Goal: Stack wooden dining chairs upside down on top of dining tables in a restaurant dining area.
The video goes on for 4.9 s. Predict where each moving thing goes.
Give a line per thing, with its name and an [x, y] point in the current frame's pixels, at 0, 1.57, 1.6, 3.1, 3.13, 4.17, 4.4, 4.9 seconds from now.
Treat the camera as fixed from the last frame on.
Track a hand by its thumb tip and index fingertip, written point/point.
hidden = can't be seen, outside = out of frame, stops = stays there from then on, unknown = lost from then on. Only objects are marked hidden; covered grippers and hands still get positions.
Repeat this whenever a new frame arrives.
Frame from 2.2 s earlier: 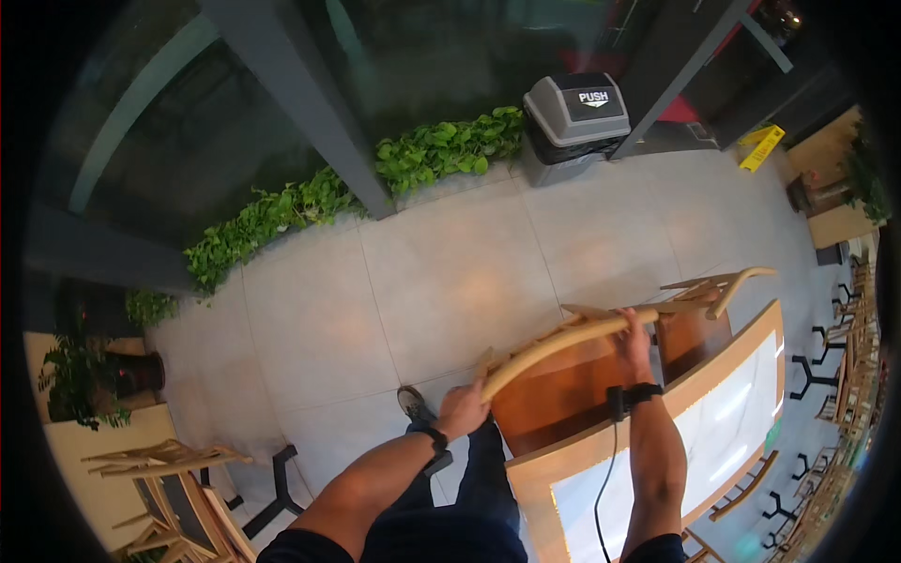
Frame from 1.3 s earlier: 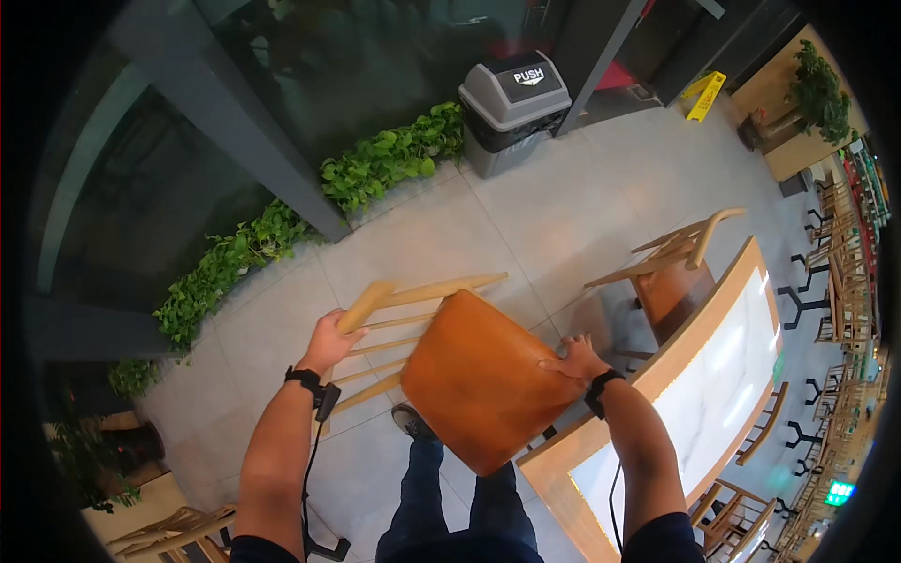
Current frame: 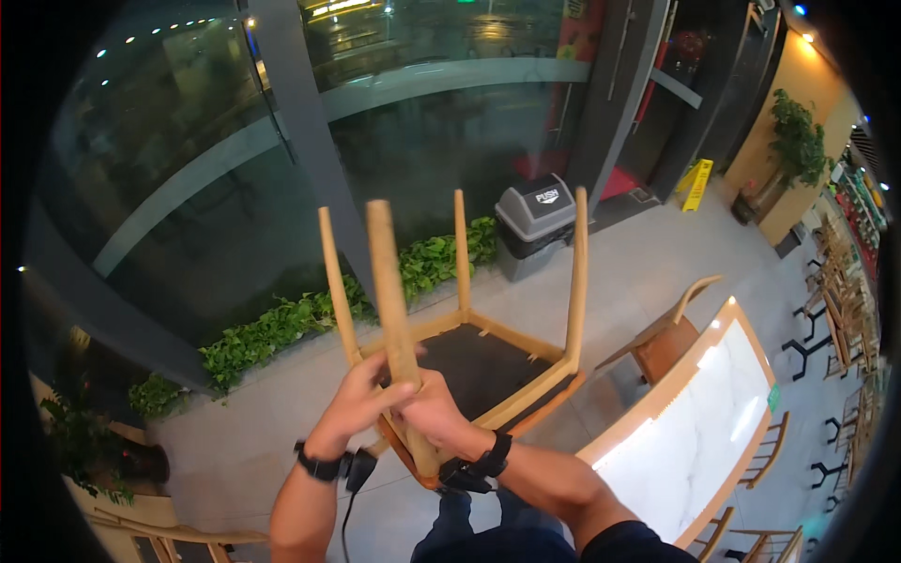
wooden chair with orange seat: [472, 377] [655, 436] [654, 436] [667, 441] stops
left hand: [405, 385]/[400, 368] [689, 518]/[678, 521] [692, 522]/[682, 525] [674, 533]/[668, 538] [674, 534]/[667, 538] [678, 526]/[671, 532] [673, 527]/[666, 525] outside
right hand: [384, 398]/[385, 387] [763, 376]/[762, 383] [762, 378]/[761, 386] [761, 388]/[760, 397] [761, 388]/[760, 398] [757, 384]/[754, 390] [752, 395]/[751, 395] [731, 531]/[730, 532]

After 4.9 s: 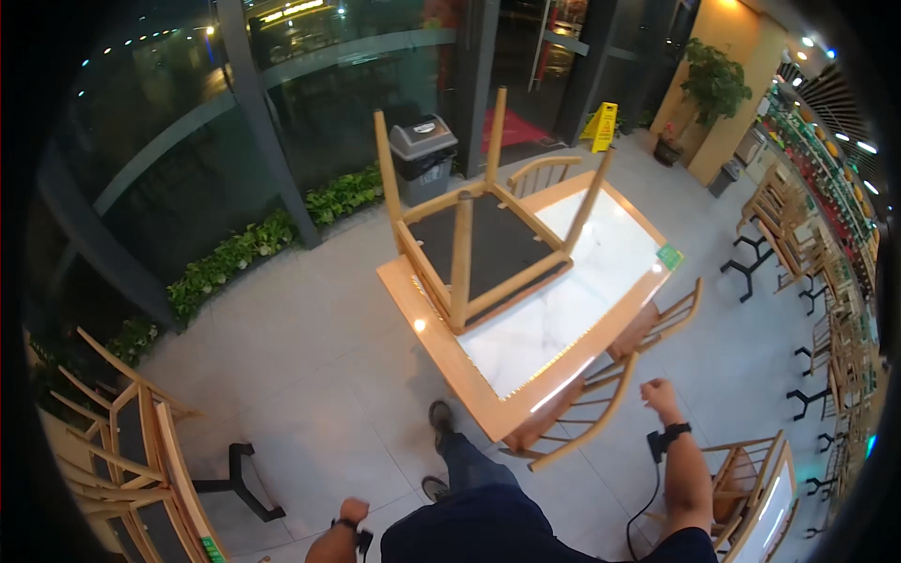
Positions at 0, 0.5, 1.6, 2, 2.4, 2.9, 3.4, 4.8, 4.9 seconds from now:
left hand: [368, 509]/[365, 509] [409, 528]/[408, 528] [484, 541]/[486, 541] [451, 368]/[428, 359] [437, 280]/[432, 283] [442, 269]/[444, 279] [443, 275]/[445, 283] [446, 276]/[433, 278] [449, 302]/[427, 297]
right hand: [639, 384]/[640, 389] [598, 403]/[596, 409] [611, 383]/[619, 389] [588, 281]/[590, 275] [559, 199]/[562, 210] [560, 199]/[563, 206] [559, 197]/[562, 205] [554, 202]/[554, 205] [554, 211]/[556, 204]

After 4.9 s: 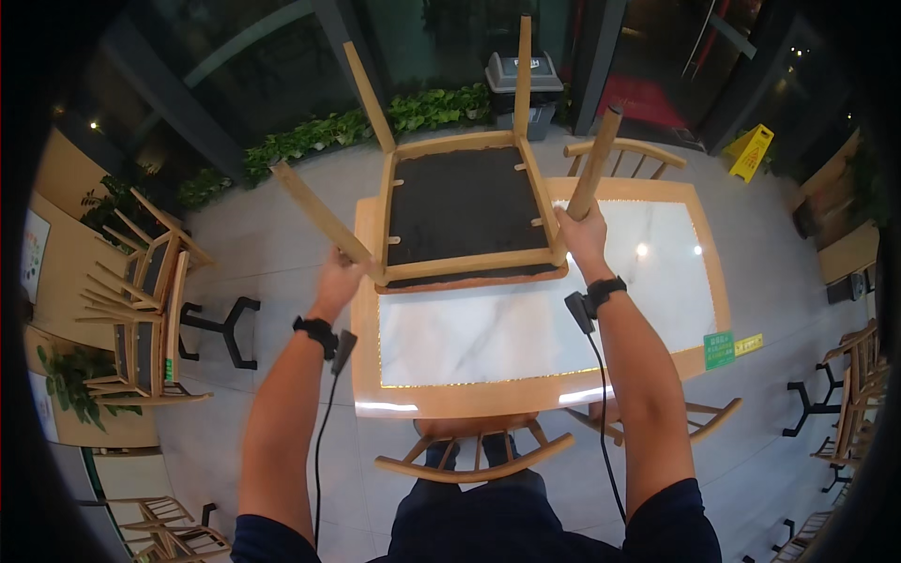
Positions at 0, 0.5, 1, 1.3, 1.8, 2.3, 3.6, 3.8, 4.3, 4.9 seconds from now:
wooden chair with orange seat, torn underside: [474, 436] [471, 436] [445, 438] [427, 455] [412, 467] [411, 458] outside outside [444, 489] [471, 391]
left hand: [362, 265]/[349, 251] [431, 487]/[432, 467] [413, 501]/[420, 488] [396, 534]/[399, 513] [391, 550]/[392, 536] [343, 536]/[340, 528] outside outside [345, 536]/[332, 530] [395, 479]/[382, 480]
right hand: [560, 209]/[574, 201] [554, 444]/[558, 443] [523, 468]/[522, 469] [469, 508]/[468, 504] [480, 520]/[465, 520] [498, 487]/[496, 494] outside outside [601, 552]/[601, 561] [613, 462]/[621, 466]

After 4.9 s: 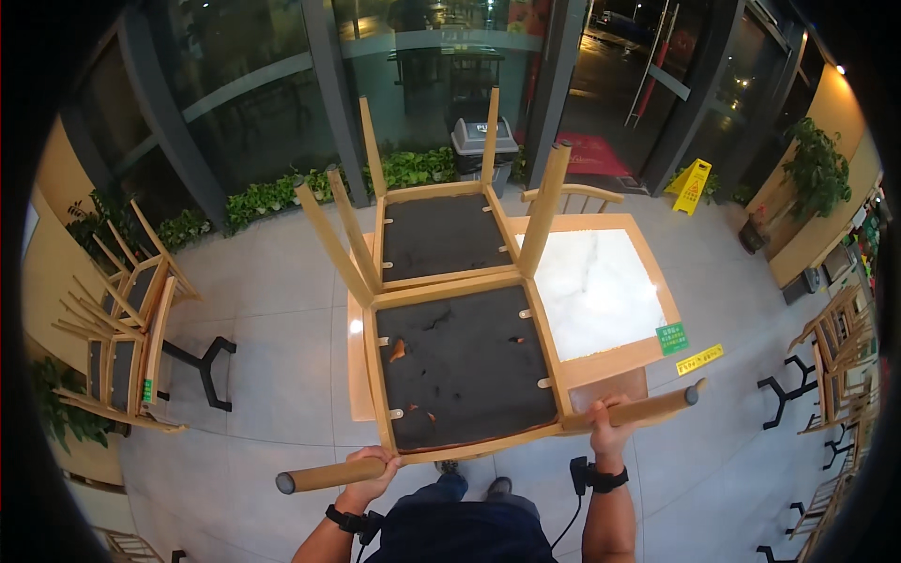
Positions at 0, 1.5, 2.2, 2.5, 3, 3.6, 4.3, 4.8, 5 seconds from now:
left hand: [399, 459]/[387, 460] [388, 458]/[372, 450] [397, 448]/[386, 443] [402, 462]/[379, 443] outside outside outside outside outside
right hand: [595, 404]/[603, 407] [560, 427]/[563, 430] [566, 413]/[569, 415] [562, 434]/[571, 429] outside outside outside outside outside

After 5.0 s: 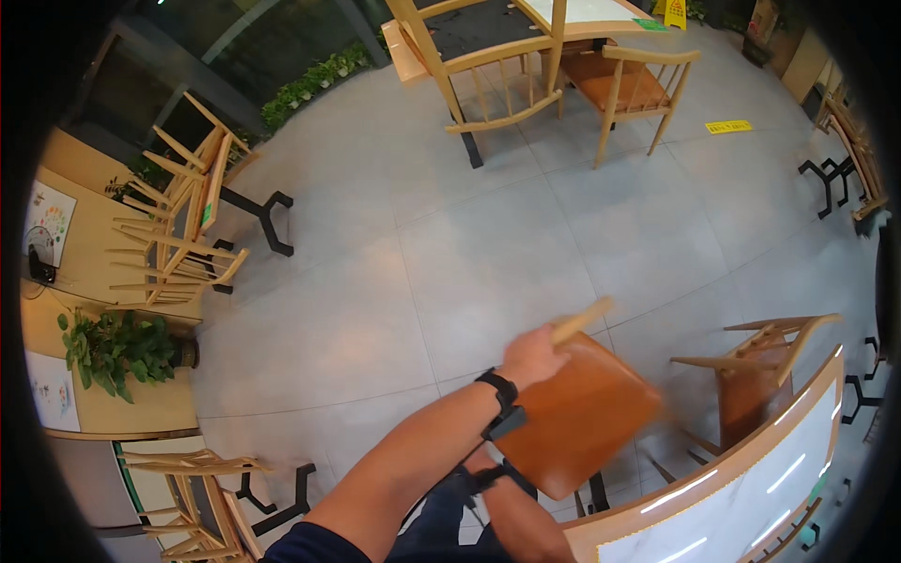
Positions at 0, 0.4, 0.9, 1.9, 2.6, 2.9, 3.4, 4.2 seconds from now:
wooden chair with orange seat: [577, 412] [512, 418] [464, 426] [406, 532] [680, 537] [697, 529] [683, 516] [686, 509]
left hand: [567, 353]/[553, 331] [406, 405]/[399, 392] [336, 461]/[331, 460] outside outside outside outside outside
right hand: [437, 400]/[443, 393] [605, 383]/[614, 382] [530, 375]/[521, 385] [604, 470]/[642, 432] [836, 482]/[830, 491] unknown

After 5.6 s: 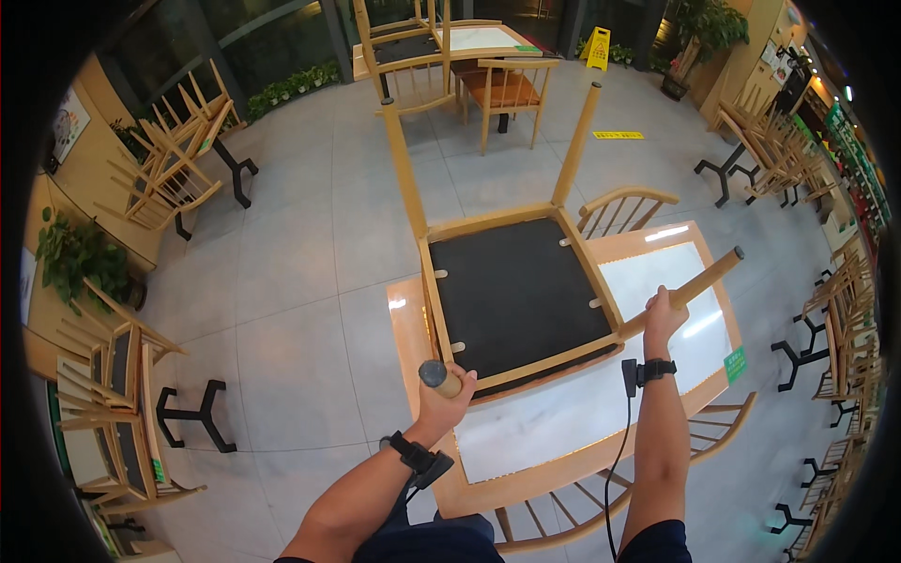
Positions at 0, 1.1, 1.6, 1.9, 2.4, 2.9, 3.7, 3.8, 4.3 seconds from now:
wooden chair with orange seat: [560, 514] [560, 514] [560, 514] [560, 514] [546, 498] [541, 491] [466, 547] [457, 544] [394, 519]
left hand: [471, 372]/[462, 385] [458, 377]/[453, 388] [461, 378]/[454, 388] [463, 392]/[450, 366] [364, 518]/[361, 514] outside outside outside outside
right hand: [661, 286]/[658, 295] [661, 291]/[656, 300] [660, 290]/[656, 301] [638, 371]/[666, 358] [576, 517]/[575, 516] [575, 499]/[570, 504] outside outside [484, 554]/[471, 556]

